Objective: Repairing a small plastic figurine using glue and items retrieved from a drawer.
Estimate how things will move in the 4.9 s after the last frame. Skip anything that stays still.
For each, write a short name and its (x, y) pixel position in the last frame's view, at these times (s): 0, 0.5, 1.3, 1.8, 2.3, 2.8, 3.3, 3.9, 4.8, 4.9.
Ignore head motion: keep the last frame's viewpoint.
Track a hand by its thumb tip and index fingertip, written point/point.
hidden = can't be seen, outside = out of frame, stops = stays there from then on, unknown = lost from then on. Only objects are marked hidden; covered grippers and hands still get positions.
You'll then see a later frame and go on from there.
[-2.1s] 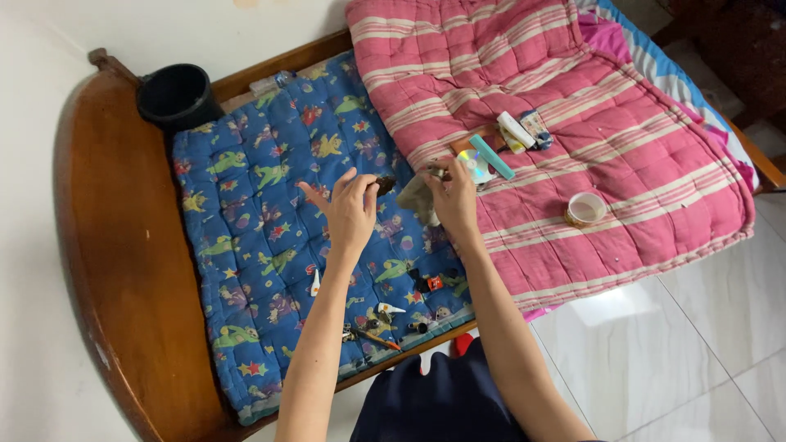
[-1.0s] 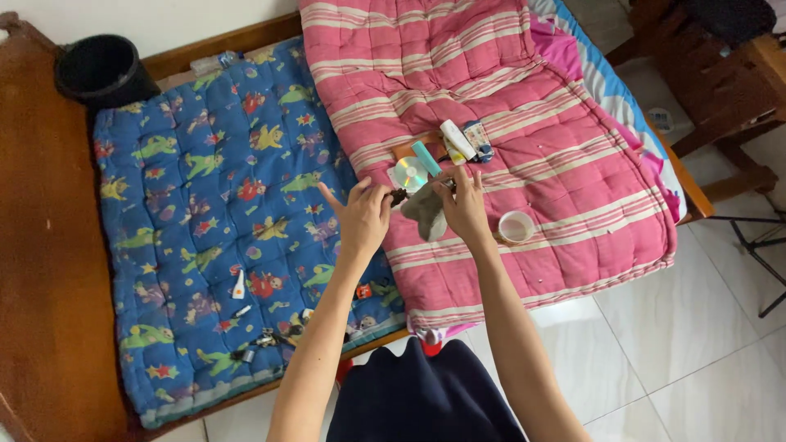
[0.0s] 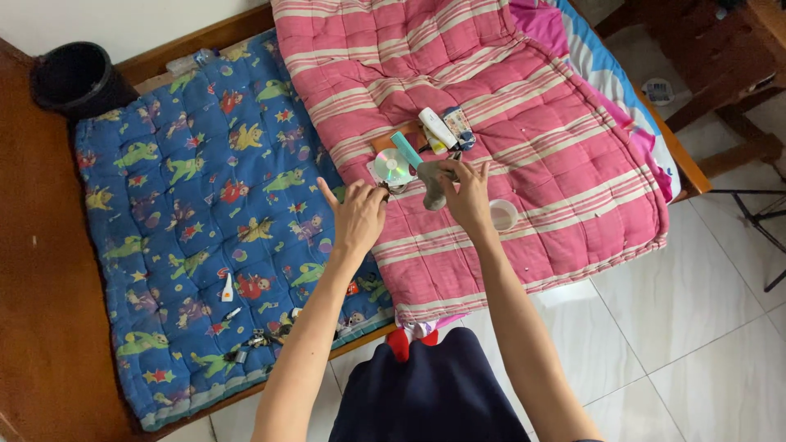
small brown pine cone: (383, 193) (414, 191) (467, 184) (476, 188) (482, 186) (480, 159) (456, 143) (361, 165) (306, 194) (301, 197)
grey-green cloth: (434, 182) (468, 177) (500, 170) (495, 191) (498, 191) (505, 198) (512, 207) stops
left hand: (382, 203)/(382, 195) (415, 204)/(414, 196) (470, 202)/(469, 185) (479, 206)/(477, 188) (485, 202)/(482, 185) (481, 180)/(481, 160) (451, 151)/(453, 136) (359, 175)/(355, 154) (305, 204)/(298, 185) (301, 207)/(292, 190)
right hand: (440, 176)/(440, 164) (473, 176)/(477, 164) (497, 183)/(504, 170) (488, 212)/(502, 203) (493, 206)/(504, 203) (495, 173)/(502, 163) (485, 145)/(485, 130) (383, 175)/(384, 155) (331, 197)/(329, 174) (328, 200)/(325, 176)

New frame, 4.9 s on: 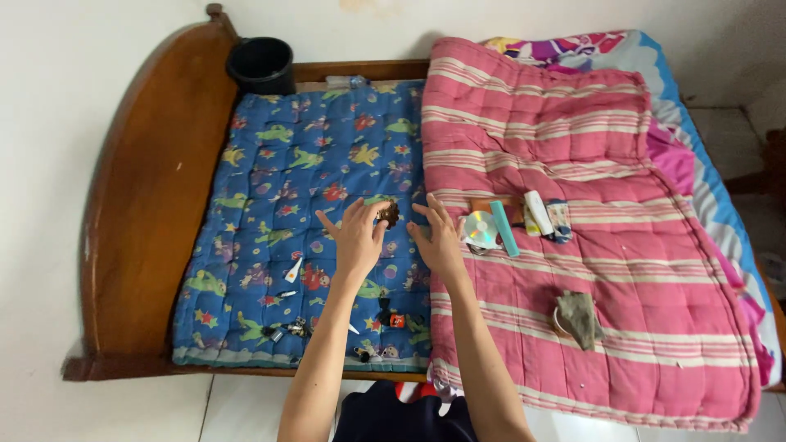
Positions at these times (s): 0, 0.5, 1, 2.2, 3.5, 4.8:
small brown pine cone: (388, 214) (352, 212) (308, 206) (405, 261) (464, 410) outside
left hand: (384, 222)/(385, 204) (350, 220)/(350, 203) (302, 217)/(305, 197) (381, 267)/(381, 230) (427, 381)/(460, 346) outside
right hand: (409, 225)/(415, 205) (381, 225)/(386, 206) (325, 218)/(330, 198) (408, 272)/(416, 275) (457, 424)/(461, 428) outside

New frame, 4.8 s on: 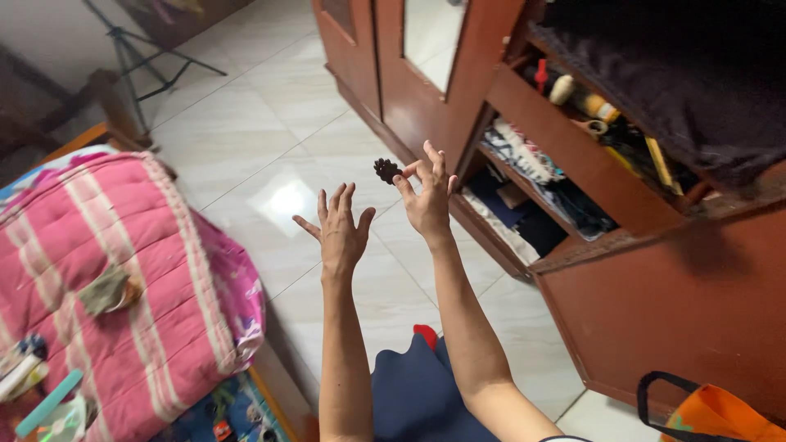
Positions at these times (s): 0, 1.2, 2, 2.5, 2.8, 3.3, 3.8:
small brown pine cone: (387, 171) (590, 124) hidden hidden hidden hidden hidden
left hand: (374, 210)/(349, 186) (506, 154)/(511, 117) (551, 136)/(570, 104) (544, 118)/(550, 96) (547, 118)/(551, 96) (543, 122)/(549, 94) (517, 97)/(544, 80)
right hand: (395, 178)/(405, 178) (600, 131)/(605, 136) (630, 130)/(635, 126) (573, 122)/(609, 94) (577, 107)/(603, 90) (565, 113)/(598, 101) (563, 118)/(604, 85)

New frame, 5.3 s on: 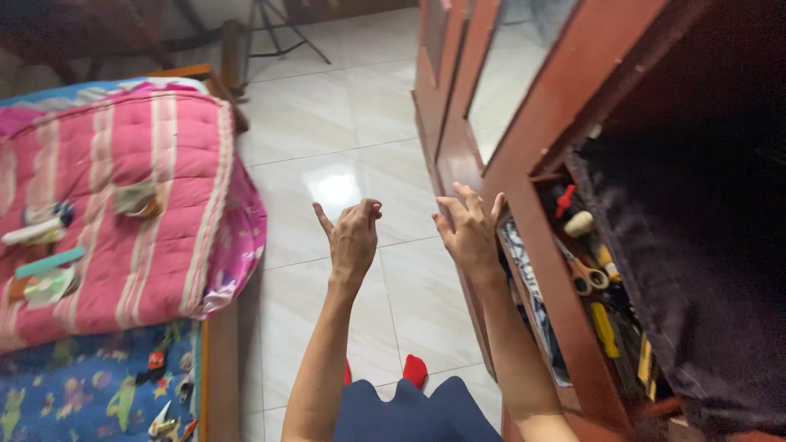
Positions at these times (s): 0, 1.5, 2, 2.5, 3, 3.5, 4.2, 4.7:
left hand: (375, 211)/(379, 209) (211, 263)/(214, 245) (212, 270)/(210, 265) (167, 288)/(169, 282) (139, 313)/(127, 295) (76, 372)/(71, 367) outside (44, 430)/(44, 439)
right hand: (435, 216)/(440, 201) (283, 256)/(288, 236) (278, 267)/(281, 242) (248, 278)/(249, 239) (196, 291)/(189, 250) (137, 335)/(117, 293) (57, 381)/(14, 356) (84, 372)/(47, 361)

